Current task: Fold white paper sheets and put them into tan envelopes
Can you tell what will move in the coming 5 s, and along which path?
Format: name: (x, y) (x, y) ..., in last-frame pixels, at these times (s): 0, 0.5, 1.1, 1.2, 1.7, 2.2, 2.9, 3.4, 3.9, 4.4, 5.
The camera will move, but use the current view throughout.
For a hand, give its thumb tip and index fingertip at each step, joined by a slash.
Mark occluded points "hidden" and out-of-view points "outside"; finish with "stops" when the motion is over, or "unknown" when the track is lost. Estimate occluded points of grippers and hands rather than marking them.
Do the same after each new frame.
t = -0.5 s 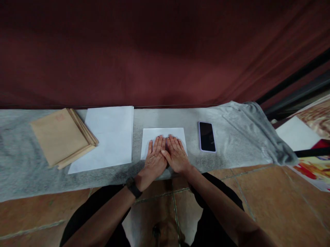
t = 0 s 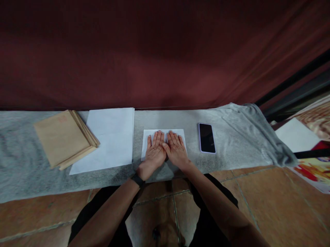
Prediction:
folded white paper sheet: (164, 143) (164, 144) (164, 144) (164, 144) (165, 144) (162, 144) (169, 131) (172, 142) (173, 146) stops
left hand: (163, 146)/(164, 135) (161, 144)/(158, 132) (160, 144)/(152, 134) (160, 145)/(152, 134) (162, 146)/(154, 134) (176, 161)/(170, 143) (163, 152)/(172, 140) (158, 158)/(173, 151) (165, 166)/(173, 159) (164, 166)/(176, 158) (161, 167)/(174, 159)
right hand: (163, 145)/(167, 135) (167, 144)/(173, 133) (178, 142)/(184, 133) (181, 142)/(185, 133) (183, 142)/(185, 140) (180, 143)/(181, 146) (177, 149)/(176, 146) (191, 160)/(183, 165) (170, 153)/(165, 146) (175, 145)/(173, 136) (176, 146)/(176, 135)

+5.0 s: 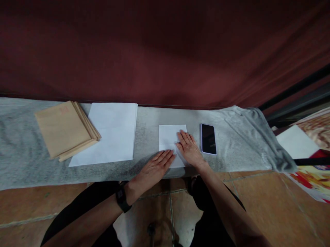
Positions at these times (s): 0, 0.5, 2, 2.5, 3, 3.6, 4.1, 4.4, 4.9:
folded white paper sheet: (174, 145) (173, 145) (174, 145) (174, 146) (174, 150) (175, 147) (175, 129) (170, 145) (171, 145)
left hand: (162, 165)/(175, 157) (166, 165)/(176, 157) (173, 163)/(175, 148) (165, 151)/(161, 138) (162, 148)/(160, 136) (164, 143)/(161, 135) (159, 133)/(156, 132) (154, 154)/(161, 151) (157, 155)/(161, 153)
right hand: (177, 144)/(178, 134) (174, 148)/(173, 137) (177, 151)/(176, 140) (182, 149)/(185, 138) (188, 146)/(186, 139) (188, 142)/(188, 142) (192, 136)/(192, 135) (183, 154)/(180, 154) (182, 157)/(177, 155)

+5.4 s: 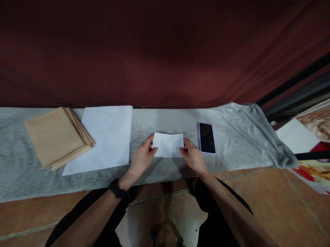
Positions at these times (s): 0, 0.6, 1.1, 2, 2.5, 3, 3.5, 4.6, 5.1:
left hand: (156, 148)/(155, 137) (159, 150)/(161, 138) (166, 161)/(165, 146) (166, 161)/(163, 145) (164, 154)/(165, 139) (158, 149)/(155, 136) (165, 163)/(168, 147) (165, 156)/(168, 142) (164, 150)/(162, 137)
right hand: (181, 149)/(182, 141) (176, 149)/(175, 140) (166, 164)/(171, 148) (173, 158)/(175, 143) (165, 153)/(169, 141) (172, 150)/(179, 138) (166, 161)/(169, 147) (164, 154)/(167, 142) (168, 150)/(174, 137)

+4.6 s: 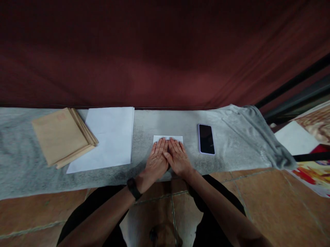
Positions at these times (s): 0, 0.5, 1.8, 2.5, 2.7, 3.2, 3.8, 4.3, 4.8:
folded white paper sheet: (168, 146) (169, 146) (169, 146) (168, 147) (169, 146) (169, 146) (169, 146) (168, 146) (162, 128)
left hand: (165, 156)/(168, 143) (165, 150)/(163, 138) (164, 165)/(167, 150) (163, 162)/(157, 146) (166, 158)/(166, 144) (167, 154)/(166, 141) (168, 154)/(163, 139) (158, 158)/(163, 149) (153, 141)/(154, 140)
right hand: (165, 154)/(167, 142) (169, 150)/(175, 138) (164, 167)/(168, 151) (173, 160)/(178, 145) (167, 158)/(170, 144) (169, 151)/(172, 140) (174, 150)/(180, 138) (178, 150)/(182, 139) (190, 137)/(185, 133)

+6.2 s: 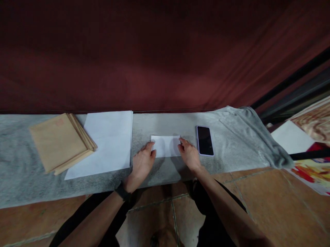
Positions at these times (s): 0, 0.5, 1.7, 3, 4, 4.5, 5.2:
left hand: (153, 151)/(153, 144) (164, 168)/(167, 153) (165, 159)/(168, 144) (173, 152)/(175, 141) (165, 149)/(165, 137) (162, 150)/(164, 138) (160, 149)/(154, 137)
right hand: (181, 145)/(179, 140) (161, 168)/(166, 153) (163, 156)/(166, 143) (175, 149)/(178, 140) (166, 146)/(168, 137) (162, 148)/(166, 138) (171, 150)/(178, 138)

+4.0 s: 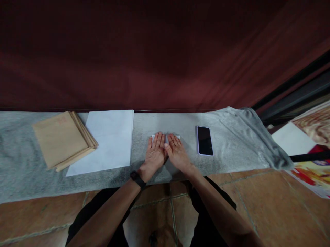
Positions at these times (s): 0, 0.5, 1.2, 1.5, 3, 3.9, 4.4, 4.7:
left hand: (165, 148)/(165, 137) (162, 150)/(164, 138) (160, 148)/(154, 137) (165, 154)/(163, 140) (159, 155)/(156, 141) (164, 158)/(163, 145) (157, 156)/(162, 148) (157, 146)/(157, 137)
right hand: (165, 146)/(167, 137) (162, 147)/(165, 138) (171, 150)/(178, 138) (171, 151)/(175, 139) (173, 156)/(178, 143) (169, 157)/(175, 144) (170, 157)/(176, 143) (178, 149)/(172, 143)

